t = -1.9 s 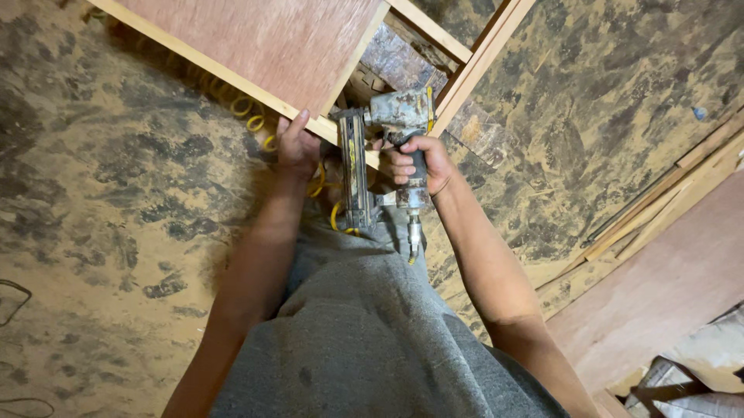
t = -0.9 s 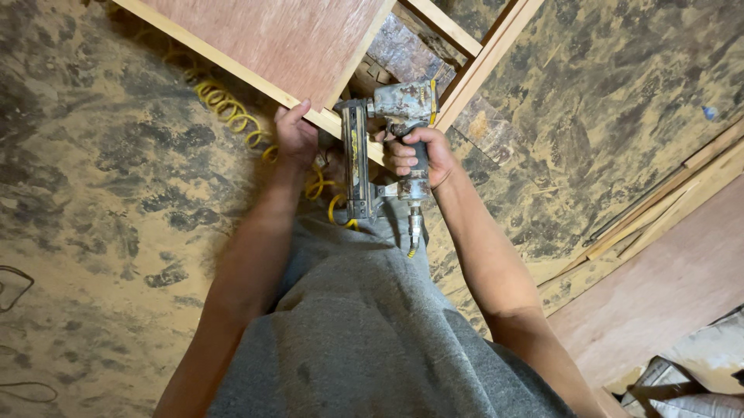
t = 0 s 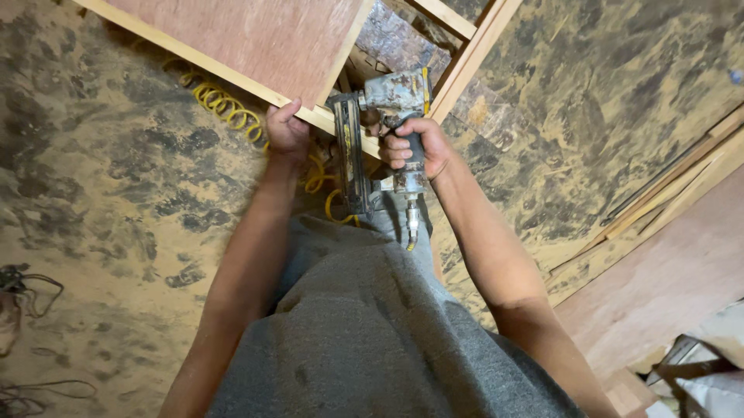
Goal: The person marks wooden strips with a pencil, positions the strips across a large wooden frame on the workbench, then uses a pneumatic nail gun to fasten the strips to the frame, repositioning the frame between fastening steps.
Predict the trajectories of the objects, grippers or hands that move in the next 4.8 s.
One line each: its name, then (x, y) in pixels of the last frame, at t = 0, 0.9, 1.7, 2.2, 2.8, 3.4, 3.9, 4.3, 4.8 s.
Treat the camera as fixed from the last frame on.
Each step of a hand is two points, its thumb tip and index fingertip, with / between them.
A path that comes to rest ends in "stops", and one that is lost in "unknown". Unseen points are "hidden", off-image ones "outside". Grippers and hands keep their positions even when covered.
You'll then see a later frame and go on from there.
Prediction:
pneumatic nail gun: (384, 128) (392, 120) (375, 100) (375, 106) (374, 103) (396, 127) (382, 130) (383, 129) (469, 148)
left hand: (294, 102)/(291, 90) (296, 119)/(297, 117) (353, 131)/(359, 144) (356, 136)/(366, 146) (358, 132)/(366, 142) (342, 141)/(350, 153) (337, 152)/(348, 168) (340, 153)/(348, 167) (365, 174)/(370, 169)
right hand: (404, 130)/(378, 131) (405, 129)/(382, 131) (385, 110)/(387, 115) (383, 115)/(371, 121) (380, 114)/(376, 116) (413, 124)/(386, 129) (400, 134)/(373, 135) (403, 134)/(382, 136) (491, 142)/(476, 140)

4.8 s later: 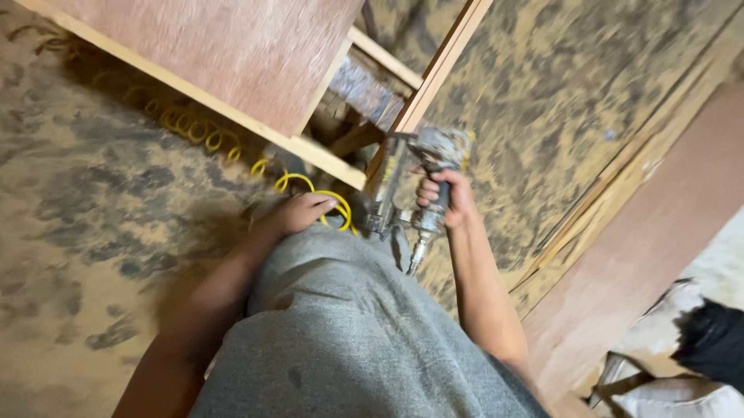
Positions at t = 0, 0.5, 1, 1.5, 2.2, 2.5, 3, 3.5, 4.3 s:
pneumatic nail gun: (421, 180) (515, 172) (550, 166) (636, 139) outside outside (273, 10) outside (218, 3)
yellow coiled air hose: (262, 170) (274, 174) (318, 145) (335, 103) (190, 114) stops
left hand: (332, 204)/(335, 201) (293, 163)/(271, 150) (420, 159)/(400, 141) (446, 139)/(425, 137) outside outside (325, 48)/(293, 36) (273, 20)/(227, 3) outside
right hand: (438, 174)/(426, 174) (526, 160)/(515, 152) (571, 157)/(569, 160) (658, 141)/(638, 123) outside outside outside outside outside

